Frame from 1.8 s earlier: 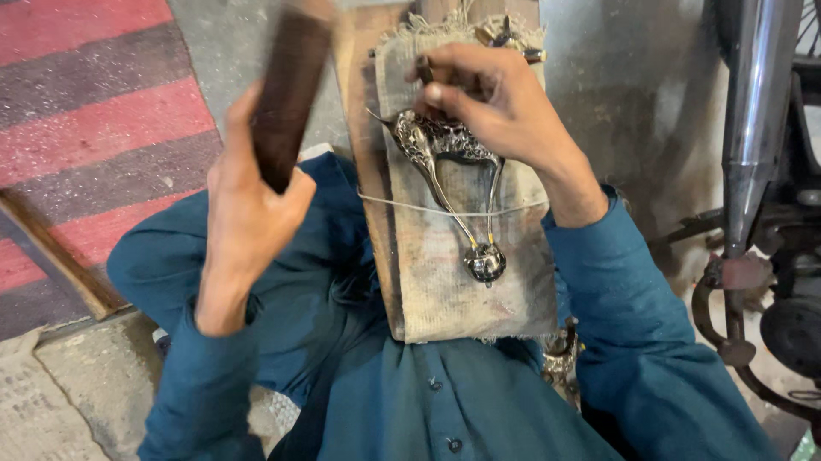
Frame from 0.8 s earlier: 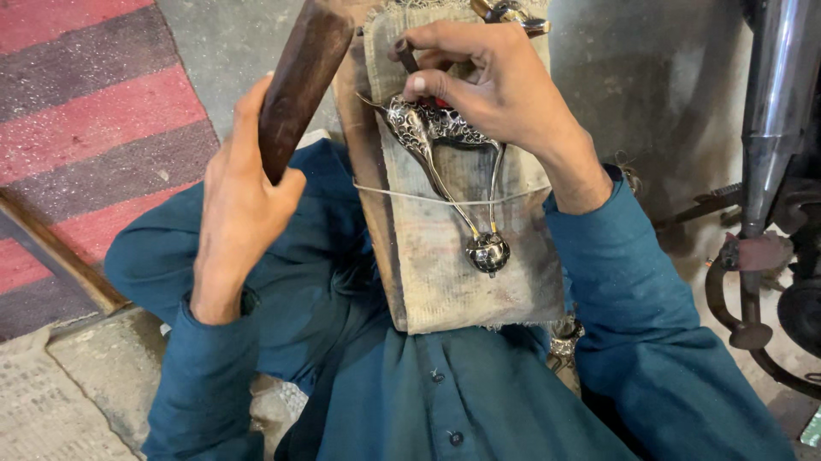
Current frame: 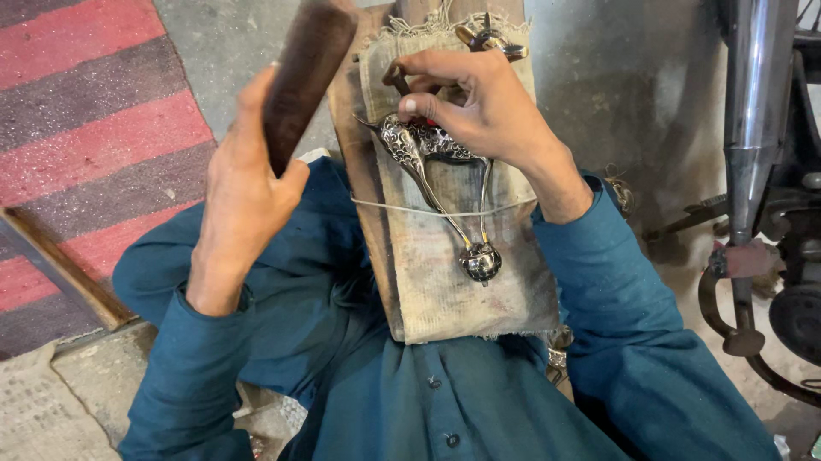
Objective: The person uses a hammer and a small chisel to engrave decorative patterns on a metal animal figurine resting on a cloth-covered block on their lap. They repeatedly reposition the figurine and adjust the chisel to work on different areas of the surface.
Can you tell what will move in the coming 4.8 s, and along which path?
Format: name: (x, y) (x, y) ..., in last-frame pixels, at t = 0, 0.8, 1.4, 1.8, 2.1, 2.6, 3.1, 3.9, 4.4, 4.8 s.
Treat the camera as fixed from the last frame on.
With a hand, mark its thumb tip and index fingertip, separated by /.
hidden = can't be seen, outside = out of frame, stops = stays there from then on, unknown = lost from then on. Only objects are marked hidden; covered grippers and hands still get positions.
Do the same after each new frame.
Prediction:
dark wooden mallet stick: (298, 102) (280, 81) (290, 85) (288, 87) (295, 86) (302, 83) (293, 80) (258, 73) (277, 174) (354, 265)
small metal chisel: (403, 88) (401, 82) (400, 79) (399, 75) (397, 72) (397, 68) (396, 70) (388, 78) (513, 58) (489, 89)
left hand: (294, 161)/(281, 71) (282, 135)/(257, 47) (278, 130)/(263, 38) (275, 129)/(257, 43) (274, 134)/(271, 40) (298, 143)/(271, 54) (303, 146)/(260, 45) (275, 133)/(239, 35) (284, 226)/(264, 171) (334, 309)/(349, 254)
right hand: (407, 102)/(398, 66) (408, 98)/(394, 64) (408, 93)/(392, 58) (406, 92)/(389, 58) (403, 93)/(387, 56) (402, 82)/(386, 43) (400, 84)/(391, 48) (395, 95)/(381, 59) (499, 71)/(500, 47) (478, 101)/(483, 74)

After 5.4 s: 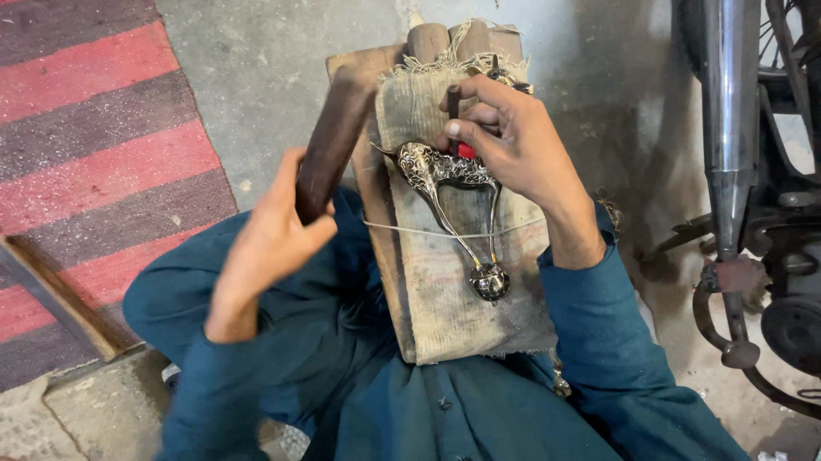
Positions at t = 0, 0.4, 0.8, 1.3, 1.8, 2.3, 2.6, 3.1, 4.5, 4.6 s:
dark wooden mallet stick: (328, 151) (343, 81) (329, 86) (325, 88) (339, 65) (338, 84) (343, 63) (335, 80) (316, 94) (313, 114)
small metal chisel: (454, 115) (453, 113) (452, 110) (457, 103) (455, 103) (455, 102) (455, 99) (456, 98) (495, 91) (516, 92)
left hand: (329, 213)/(319, 155) (316, 143)/(332, 50) (309, 125)/(342, 41) (298, 124)/(326, 49) (323, 119)/(335, 36) (317, 116)/(337, 43) (317, 112)/(334, 42) (318, 114)/(337, 41) (298, 143)/(308, 74) (303, 173)/(295, 107)
right hand: (449, 126)/(446, 102) (449, 122)/(441, 98) (446, 124)/(439, 98) (453, 113)/(449, 91) (449, 115)/(445, 90) (450, 112)/(446, 88) (449, 111)/(445, 89) (451, 111)/(446, 88) (489, 110)/(483, 91) (506, 109)/(498, 87)

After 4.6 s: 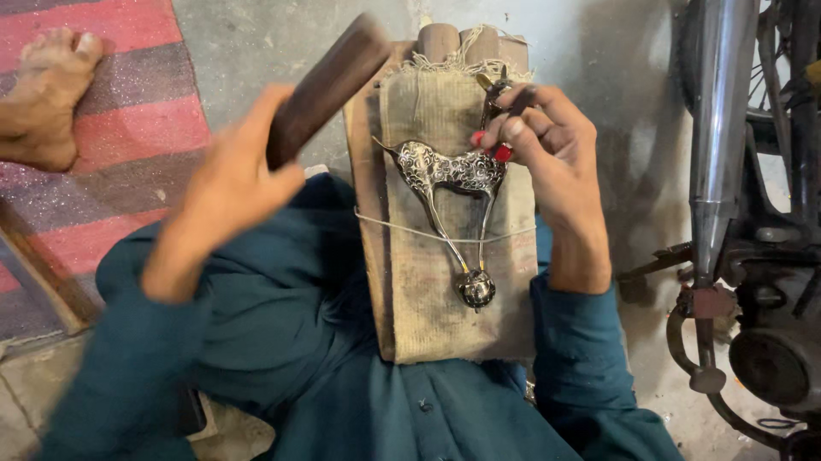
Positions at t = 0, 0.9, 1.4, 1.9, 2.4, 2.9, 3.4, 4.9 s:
dark wooden mallet stick: (312, 105) (341, 205) (353, 195) (349, 197) (344, 184) (346, 192) (337, 186) (331, 168)
small metal chisel: (516, 108) (441, 154) (436, 156) (440, 164) (446, 155) (441, 160) stops
left hand: (295, 163)/(294, 96) (361, 262)/(321, 199) (349, 248)/(323, 183) (324, 226)/(328, 171) (330, 231)/(313, 166) (321, 220)/(322, 165) (316, 214)/(316, 164) (312, 198)/(308, 144)
right hand: (504, 122)/(498, 100) (449, 168)/(437, 147) (447, 170)/(436, 152) (443, 174)/(439, 159) (445, 168)/(439, 140) (442, 172)/(435, 148) stops

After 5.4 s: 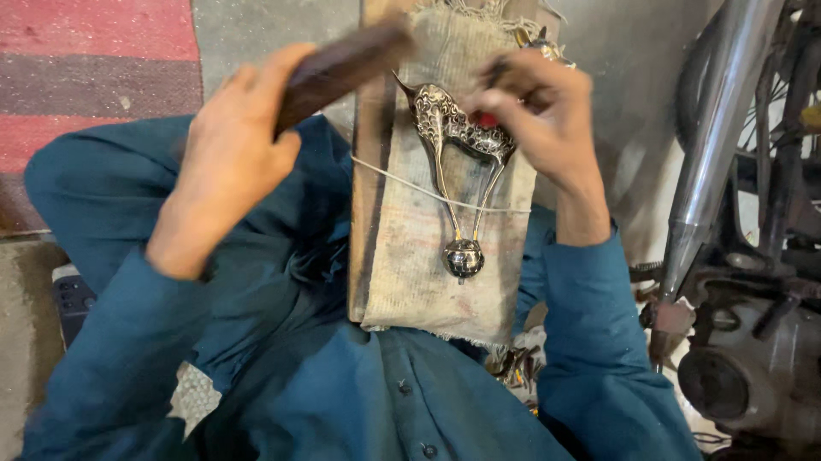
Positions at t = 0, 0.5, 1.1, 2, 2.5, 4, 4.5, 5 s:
dark wooden mallet stick: (321, 82) (229, 144) (214, 140) (324, 100) (390, 78) (380, 60) (377, 57) (370, 48)
small metal chisel: (489, 79) (515, 110) (544, 144) (469, 141) hidden (472, 133) stops
left hand: (289, 128)/(300, 46) (242, 183)/(236, 139) (226, 179)/(229, 139) (274, 143)/(285, 56) (313, 48)/(378, 42) (313, 47)/(351, 27) (299, 19)/(347, 17) (297, 10)/(336, 15)
right hand: (490, 96)/(484, 71) (530, 108)/(534, 98) (539, 142)/(550, 129) (458, 140)/(477, 131) (459, 138)/(476, 129) (459, 131)/(478, 116) (458, 128)/(485, 106) (455, 130)/(475, 114)

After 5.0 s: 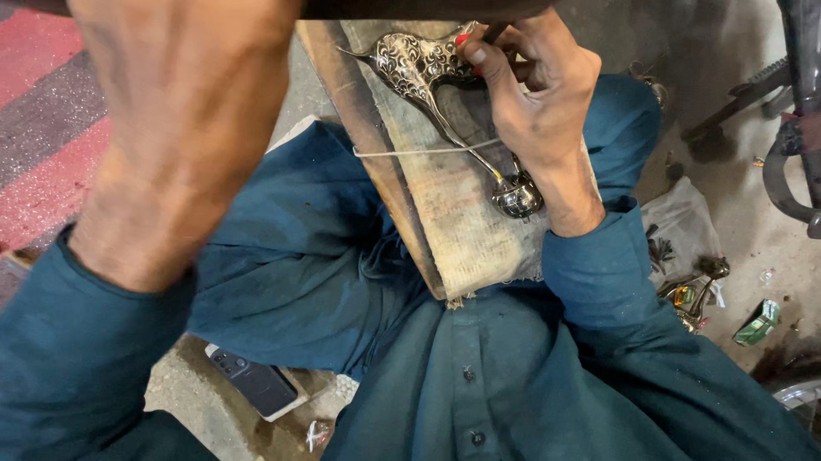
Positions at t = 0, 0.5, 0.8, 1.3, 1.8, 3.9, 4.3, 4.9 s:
dark wooden mallet stick: (333, 8) (300, 34) (284, 46) (267, 50) (236, 7) outside outside outside
small metal chisel: (490, 35) (509, 29) outside outside outside stops
right hand: (473, 41)/(487, 6) (492, 32)/outside outside outside outside outside outside outside

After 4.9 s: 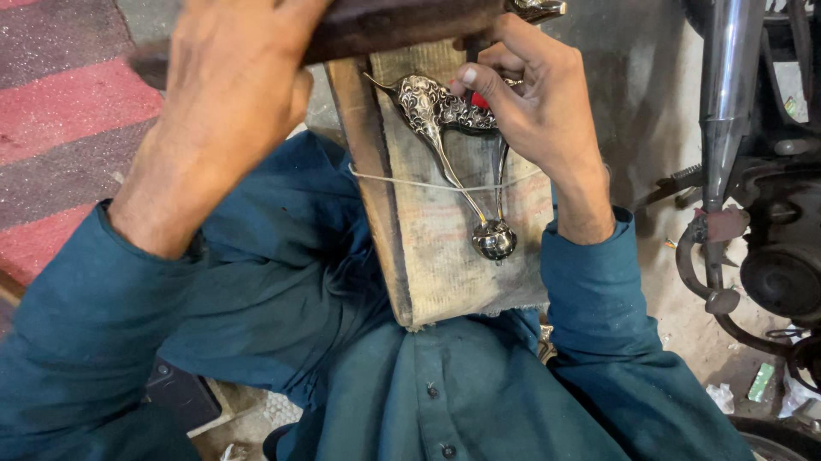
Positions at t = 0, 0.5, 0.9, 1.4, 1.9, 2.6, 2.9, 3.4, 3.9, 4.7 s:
dark wooden mallet stick: (340, 31) (340, 20) (337, 37) (290, 224) (358, 327) (395, 326) (413, 325) (413, 325) (370, 328) (276, 335)
small metal chisel: (472, 56) (473, 52) (474, 57) (541, 81) hidden hidden hidden (616, 97) outside (517, 43)
engraved metal deer figurine: (453, 110) (453, 110) (453, 110) (453, 110) (453, 110) (465, 117) (501, 121) (519, 129) stops
left hand: (298, 63)/outside (293, 58)/outside (281, 70)/outside (297, 272)/(277, 229) (348, 339)/(339, 299) (435, 257)/(437, 234) (419, 221)/(415, 178) (407, 243)/(393, 216) (391, 277)/(385, 268) (327, 341)/(268, 331)
right hand: (463, 68)/(465, 44) (466, 68)/(474, 54) (470, 74)/(471, 42) (509, 91)/(543, 82) (634, 29)/(615, 74) (555, 75)/(570, 63) (587, 135)/(613, 115) (622, 102)/(617, 92) (590, 20)/outside (512, 61)/(518, 47)

